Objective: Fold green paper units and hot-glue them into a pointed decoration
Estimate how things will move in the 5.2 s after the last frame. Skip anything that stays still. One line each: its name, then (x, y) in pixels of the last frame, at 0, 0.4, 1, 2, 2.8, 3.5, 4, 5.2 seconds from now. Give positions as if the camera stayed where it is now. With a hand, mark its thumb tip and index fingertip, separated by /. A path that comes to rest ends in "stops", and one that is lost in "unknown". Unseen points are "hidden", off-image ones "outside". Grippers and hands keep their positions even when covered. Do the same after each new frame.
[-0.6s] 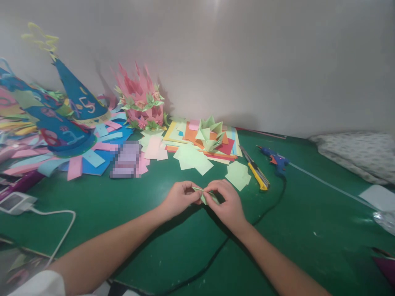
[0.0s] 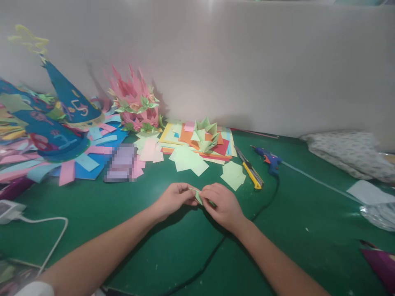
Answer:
folded green paper unit: (199, 197) (199, 198) (198, 197) (197, 195) (199, 197) (199, 196) (203, 199) (206, 202)

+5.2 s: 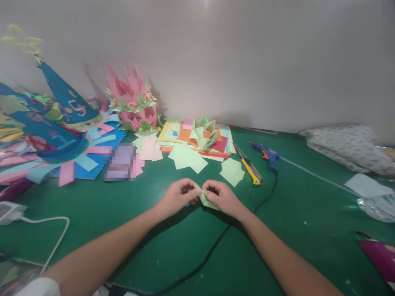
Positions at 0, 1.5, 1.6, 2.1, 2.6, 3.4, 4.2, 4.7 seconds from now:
folded green paper unit: (206, 198) (201, 197) (201, 200) (200, 196) (200, 199) (200, 193) (199, 191) (198, 185)
right hand: (204, 193)/(206, 196) (200, 191)/(201, 196) (199, 193)/(201, 198) (201, 189)/(201, 193) (201, 192)/(202, 197) (203, 187)/(201, 182) (206, 181)/(202, 183) (199, 192)/(197, 193)

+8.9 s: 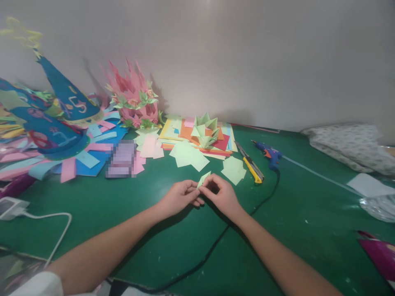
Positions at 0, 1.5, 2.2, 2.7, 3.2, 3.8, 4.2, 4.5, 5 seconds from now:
left hand: (205, 190)/(203, 192) (202, 185)/(196, 188) (202, 188)/(199, 190) (200, 189)/(200, 191) (201, 191)/(200, 191) (201, 190)/(201, 193) (200, 189)/(198, 190) (202, 187)/(198, 189) (203, 185)/(197, 186)
right hand: (201, 187)/(205, 188) (203, 185)/(203, 180) (201, 186)/(203, 190) (201, 184)/(202, 189) (202, 183)/(204, 186) stops

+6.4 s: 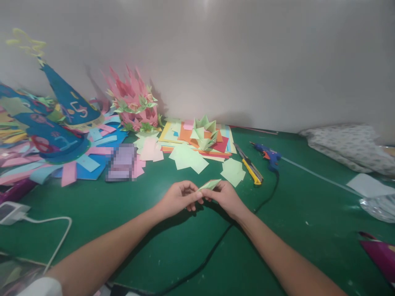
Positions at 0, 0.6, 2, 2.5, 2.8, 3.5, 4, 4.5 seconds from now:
light green paper square: (199, 164) (199, 164) (199, 164) (199, 164) (199, 164) (199, 164) (199, 164) (194, 174)
bunch of light green paper squares: (183, 156) (183, 156) (183, 156) (183, 156) (183, 156) (183, 156) (183, 156) (178, 164)
left hand: (204, 193)/(198, 196) (204, 193)/(199, 195) (204, 193)/(198, 199) (205, 190)/(197, 197) (206, 183)/(198, 190) (207, 187)/(203, 191) (204, 176)/(206, 175) (193, 176)/(195, 162)
right hand: (200, 191)/(202, 194) (202, 185)/(201, 192) (205, 182)/(201, 187) (211, 177)/(203, 186) (221, 170)/(206, 179) (209, 180)/(205, 184) (210, 179)/(208, 181) (210, 178)/(208, 180)

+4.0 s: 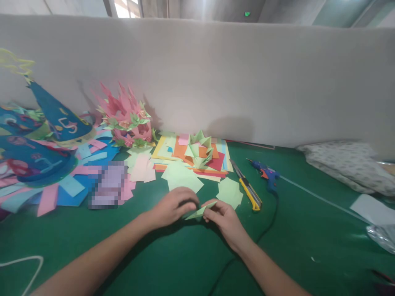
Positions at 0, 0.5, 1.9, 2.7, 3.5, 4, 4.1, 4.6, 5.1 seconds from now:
folded green paper unit: (200, 212) (200, 214) (198, 181) (201, 179) stops
light green paper square: (193, 183) (188, 196) (189, 210) (189, 213) (184, 202) (187, 200) (186, 204) (185, 208) (188, 206)
bunch of light green paper squares: (177, 175) (171, 185) (166, 210) (168, 207) (168, 196) (170, 188) stops
left hand: (197, 204)/(200, 201) (186, 200)/(188, 183) (181, 228)/(182, 208) (176, 223)/(185, 212) (181, 212)/(180, 194) (185, 209)/(184, 185) (187, 218)/(184, 188) (181, 205)/(181, 204) (188, 214)/(190, 210)
right hand: (203, 209)/(202, 209) (203, 208)/(202, 208) (202, 187)/(197, 186) (195, 215)/(189, 196) (190, 213)/(185, 203) (202, 209)/(197, 205) (202, 213)/(195, 209) (207, 214)/(194, 209) (198, 209)/(199, 210)

